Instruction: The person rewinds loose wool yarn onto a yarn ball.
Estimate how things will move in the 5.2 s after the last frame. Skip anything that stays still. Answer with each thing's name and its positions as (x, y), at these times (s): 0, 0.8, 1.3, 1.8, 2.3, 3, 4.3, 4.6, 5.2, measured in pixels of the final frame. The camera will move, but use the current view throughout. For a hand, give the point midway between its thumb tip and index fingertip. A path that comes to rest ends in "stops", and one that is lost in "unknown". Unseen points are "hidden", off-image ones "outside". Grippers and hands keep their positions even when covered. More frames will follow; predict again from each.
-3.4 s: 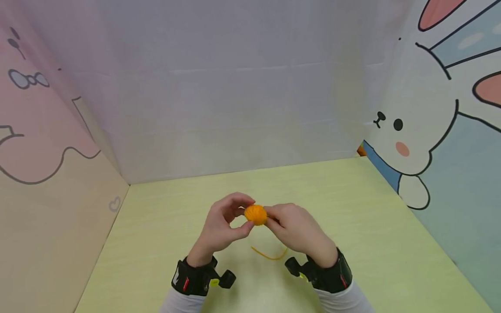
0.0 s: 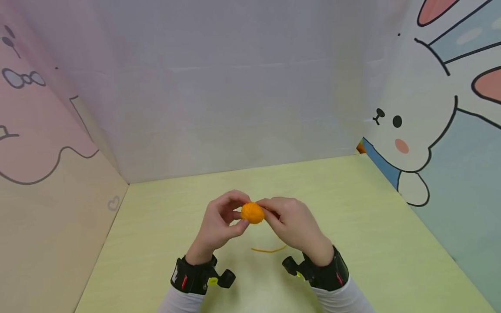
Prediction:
orange yarn ball: (252, 213) (248, 199) (258, 213) (257, 217) (242, 196) (241, 191) (244, 199) (240, 194) (259, 226)
left hand: (249, 213) (245, 200) (255, 215) (253, 217) (237, 196) (239, 194) (240, 200) (238, 197) (255, 225)
right hand: (256, 211) (255, 222) (265, 206) (260, 207) (250, 221) (251, 225) (249, 226) (249, 229) (261, 206)

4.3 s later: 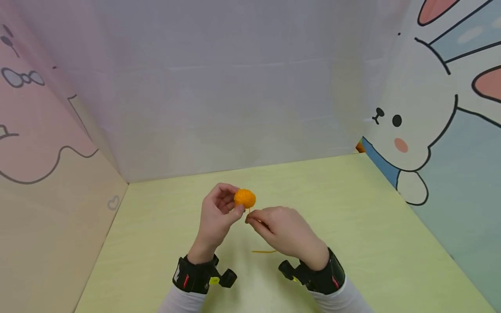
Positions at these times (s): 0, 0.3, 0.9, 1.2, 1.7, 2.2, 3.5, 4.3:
orange yarn ball: (245, 199) (240, 193) (260, 226) (255, 219) (235, 192) (234, 194) (232, 202) (247, 206)
left hand: (240, 200) (239, 197) (256, 225) (250, 218) (230, 193) (231, 196) (228, 201) (244, 208)
right hand: (250, 226) (250, 229) (262, 206) (257, 208) (247, 228) (256, 223) (249, 221) (252, 218)

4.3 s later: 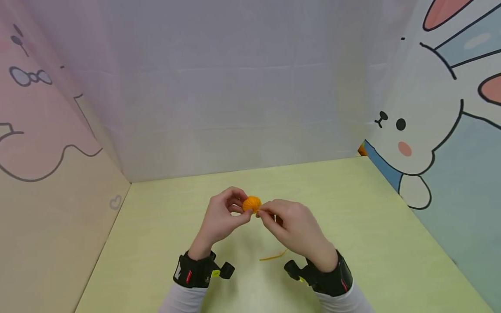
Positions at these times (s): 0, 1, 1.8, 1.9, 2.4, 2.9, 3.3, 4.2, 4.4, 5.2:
orange yarn ball: (252, 205) (251, 204) (257, 212) (261, 219) (251, 215) (244, 200) (242, 191) (261, 217) (251, 198) (249, 214)
left hand: (248, 207) (245, 205) (253, 215) (256, 221) (246, 217) (245, 199) (241, 190) (258, 214) (248, 198) (249, 212)
right hand: (258, 217) (258, 212) (263, 211) (266, 208) (258, 211) (256, 216) (250, 227) (268, 200) (267, 206) (281, 196)

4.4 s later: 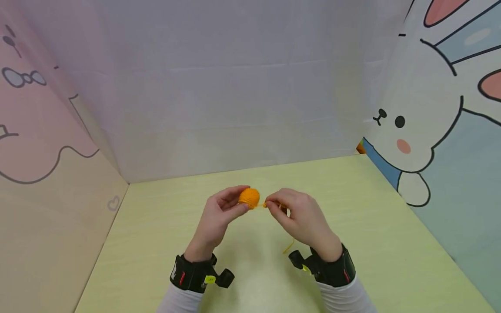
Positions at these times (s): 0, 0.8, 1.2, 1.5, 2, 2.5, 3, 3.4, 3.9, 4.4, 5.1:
orange yarn ball: (250, 198) (248, 215) (240, 204) (247, 203) (267, 230) (253, 203) (268, 222) (243, 193) (262, 202) (258, 211) (257, 202)
left hand: (247, 198) (249, 213) (241, 201) (250, 203) (265, 227) (254, 201) (266, 215) (245, 195) (262, 205) (256, 212) (256, 205)
right hand: (266, 206) (280, 196) (281, 203) (268, 214) (268, 211) (268, 217) (268, 201) (258, 226) (270, 210) (264, 208) (261, 219)

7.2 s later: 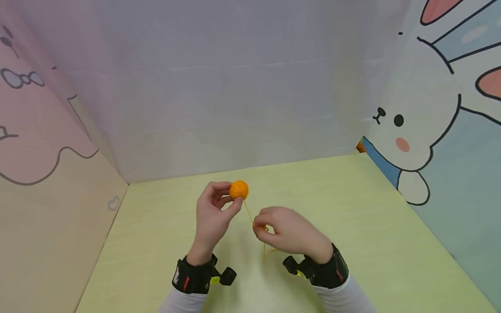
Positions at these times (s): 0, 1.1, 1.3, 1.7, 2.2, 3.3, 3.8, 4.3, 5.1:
orange yarn ball: (239, 190) (249, 216) (233, 190) (242, 204) (250, 232) (259, 208) (259, 215) (240, 187) (250, 213)
left hand: (238, 195) (246, 216) (232, 193) (240, 206) (245, 231) (255, 212) (253, 219) (237, 193) (244, 216)
right hand: (257, 231) (259, 212) (253, 231) (265, 219) (280, 196) (278, 209) (270, 205) (265, 224) (259, 213)

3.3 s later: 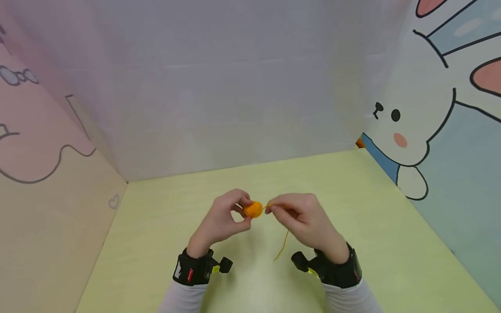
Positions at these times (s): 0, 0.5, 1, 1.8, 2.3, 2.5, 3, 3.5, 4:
orange yarn ball: (253, 210) (251, 217) (234, 189) (242, 216) (243, 200) (252, 222) (239, 193) (248, 216) (240, 200)
left hand: (249, 213) (245, 221) (232, 195) (237, 218) (240, 206) (246, 224) (237, 199) (243, 217) (236, 199)
right hand: (268, 211) (264, 206) (258, 226) (252, 214) (253, 218) (261, 205) (249, 223) (255, 207) (249, 205)

